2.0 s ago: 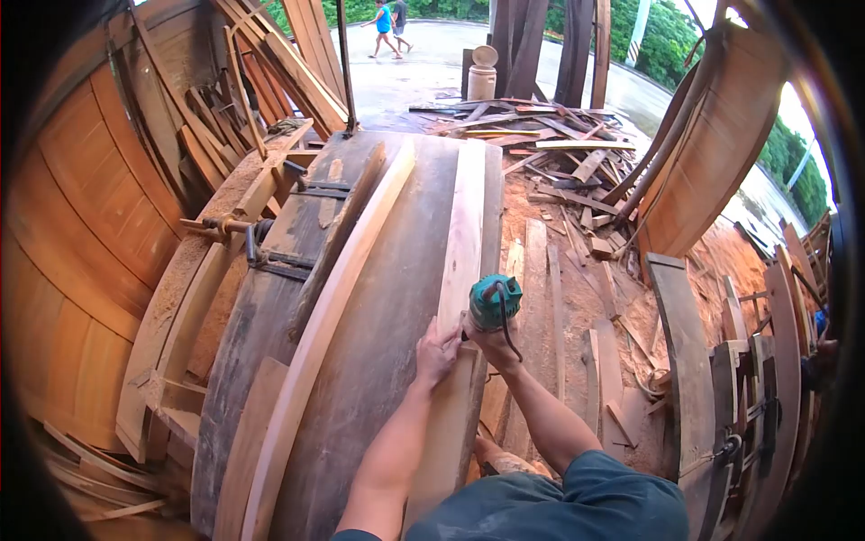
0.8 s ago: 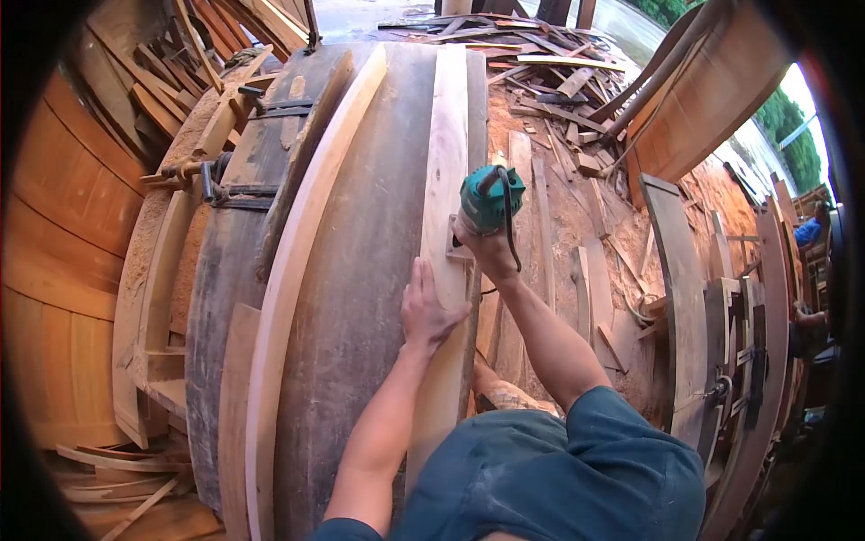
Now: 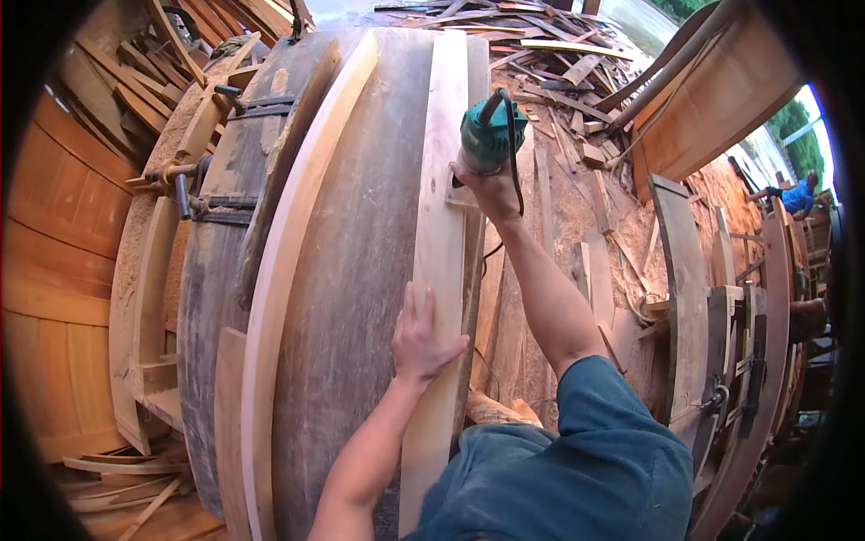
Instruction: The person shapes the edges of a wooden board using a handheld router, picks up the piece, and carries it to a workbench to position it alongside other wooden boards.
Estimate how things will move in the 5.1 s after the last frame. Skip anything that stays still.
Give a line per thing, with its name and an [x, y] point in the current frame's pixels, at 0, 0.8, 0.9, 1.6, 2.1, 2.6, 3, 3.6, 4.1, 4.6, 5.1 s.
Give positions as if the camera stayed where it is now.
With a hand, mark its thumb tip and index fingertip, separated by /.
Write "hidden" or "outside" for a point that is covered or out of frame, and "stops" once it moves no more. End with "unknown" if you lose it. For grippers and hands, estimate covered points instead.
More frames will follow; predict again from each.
teal corded trim router: [488, 142] [483, 93] [483, 87] [481, 96] [482, 260] [481, 282] [481, 310] [479, 390] [472, 434] [467, 468] [465, 458]
right hand: [455, 166]/[470, 150] [455, 115]/[469, 99] [454, 108]/[471, 92] [454, 120]/[467, 106] [449, 284]/[474, 259] [453, 308]/[475, 284] [450, 335]/[471, 310] [444, 408]/[464, 383] [441, 447]/[458, 429] [437, 478]/[449, 465] [432, 468]/[453, 452]

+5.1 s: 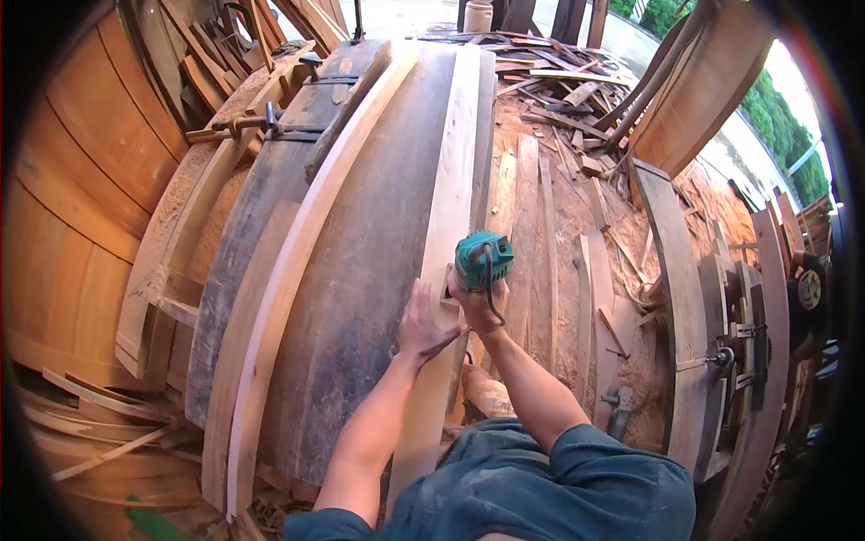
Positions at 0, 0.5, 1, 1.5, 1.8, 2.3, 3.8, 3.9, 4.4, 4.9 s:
teal corded trim router: [478, 266] [482, 227] [485, 174] [486, 127] [486, 107] [483, 202] [463, 350] [462, 367] [454, 411] [464, 356]
left hand: [458, 326]/[426, 282] [458, 325]/[436, 295] [457, 326]/[437, 302] [459, 325]/[438, 302] [459, 325]/[437, 297] [435, 298]/[417, 278] [432, 364]/[436, 349] [426, 375]/[432, 361] [415, 412]/[418, 398] [435, 424]/[398, 390]
right hand: [450, 280]/[468, 260] [454, 238]/[472, 224] [460, 189]/[472, 182] [463, 142]/[480, 132] [464, 125]/[477, 114] [459, 218]/[467, 211] [442, 361]/[469, 344] [438, 380]/[465, 358] [422, 419]/[446, 400] [428, 369]/[449, 350]

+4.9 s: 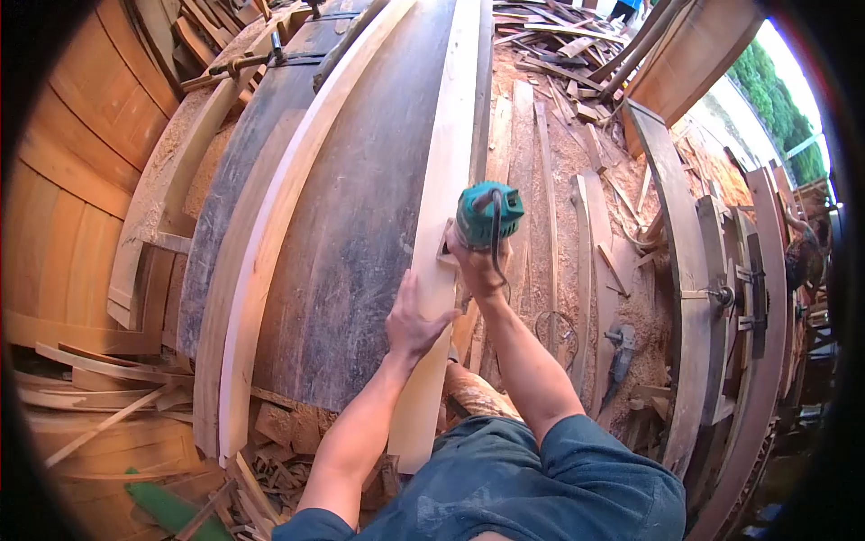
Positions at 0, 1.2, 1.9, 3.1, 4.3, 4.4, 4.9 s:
teal corded trim router: [484, 222] [529, 91] [482, 173] [478, 278] [480, 151] [480, 157] [473, 295]
left hand: [453, 310]/[413, 271] [456, 282]/[426, 244] [444, 214]/[441, 198] [433, 302]/[434, 282] [423, 323]/[405, 293] [421, 323]/[404, 295] [415, 329]/[408, 308]
right hand: [447, 235]/[467, 218] [502, 103]/[515, 93] [453, 191]/[463, 180] [440, 296]/[458, 276] [454, 171]/[467, 161] [450, 180]/[467, 167] [440, 310]/[456, 293]

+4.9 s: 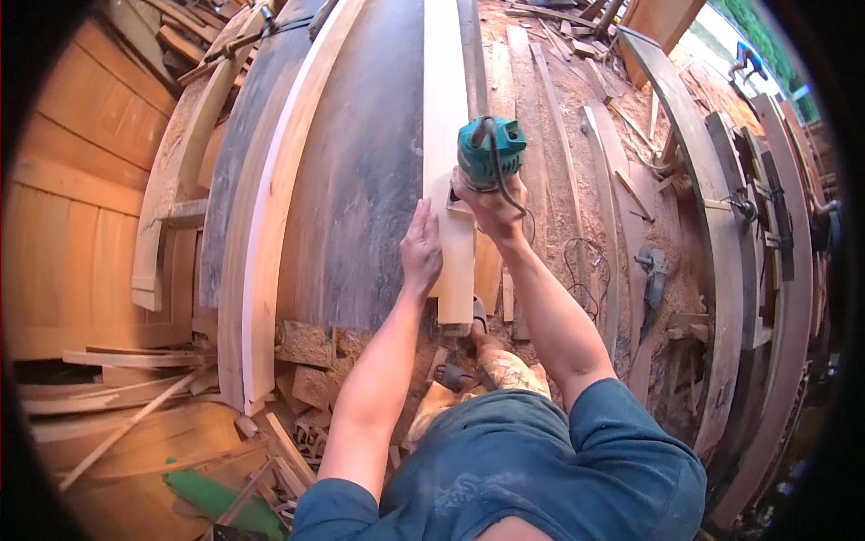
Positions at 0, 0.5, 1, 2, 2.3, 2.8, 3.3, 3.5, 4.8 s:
teal corded trim router: [487, 160] [491, 225] [494, 305] [488, 182] [490, 290] [493, 313] [486, 188] [484, 128] [608, 289]
left hand: [435, 215]/[427, 200] [443, 226]/[432, 207] [451, 287]/[414, 251] [425, 278]/[418, 249] [427, 279]/[419, 250] [426, 276]/[421, 249] [426, 278]/[421, 251] [425, 279]/[421, 252] [618, 320]/[633, 279]
right hand: [456, 177]/[469, 162] [456, 247]/[471, 220] [456, 319]/[470, 294] [456, 205]/[470, 184] [455, 303]/[466, 285] [456, 330]/[464, 314] [453, 208]/[463, 194] [453, 150]/[464, 136] [573, 299]/[604, 261]

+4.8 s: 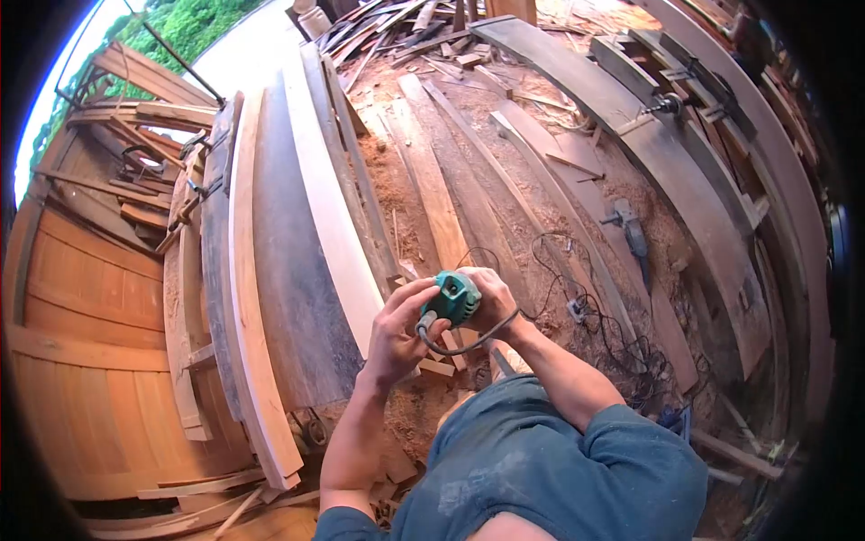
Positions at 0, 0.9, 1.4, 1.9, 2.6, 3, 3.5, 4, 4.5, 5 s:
teal corded trim router: [453, 299] [575, 278] [654, 247] [615, 254] [571, 236] [512, 245] [539, 178] [680, 236] [753, 354] [766, 416]
left hand: [449, 324]/[439, 287] [580, 304]/[569, 227] [579, 297]/[575, 283] [618, 301]/[614, 269] [581, 244]/[562, 209] [538, 248]/[512, 198] [573, 233]/[560, 179] [668, 267]/[685, 232] [742, 361]/[758, 351] [756, 422]/[764, 415]
right hand: [450, 316]/[456, 274] [562, 302]/[573, 263] [634, 253]/[636, 247] [593, 277]/[592, 258] [577, 262]/[580, 229] [598, 242]/[603, 202] [639, 278]/[636, 281] [665, 385]/[661, 390] [722, 453]/[716, 455] [727, 432]/[723, 433]

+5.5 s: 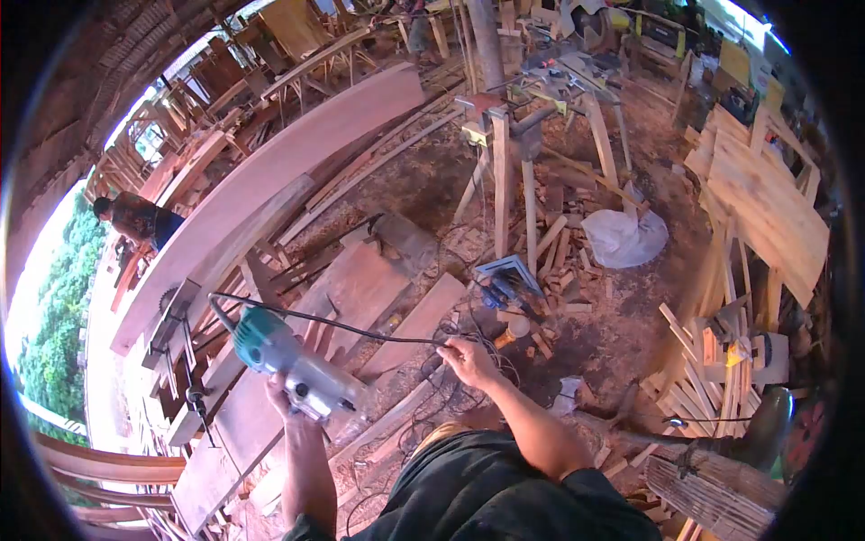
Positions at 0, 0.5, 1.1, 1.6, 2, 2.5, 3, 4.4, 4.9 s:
teal corded trim router: [291, 362] [235, 431] outside outside outside outside outside outside outside
left hand: [277, 379]/[301, 332] [242, 417]/[230, 420] outside outside outside outside outside outside outside
right hand: [440, 350]/[444, 355] [376, 480]/[376, 473] outside outside outside outside [246, 530]/[250, 514] outside outside

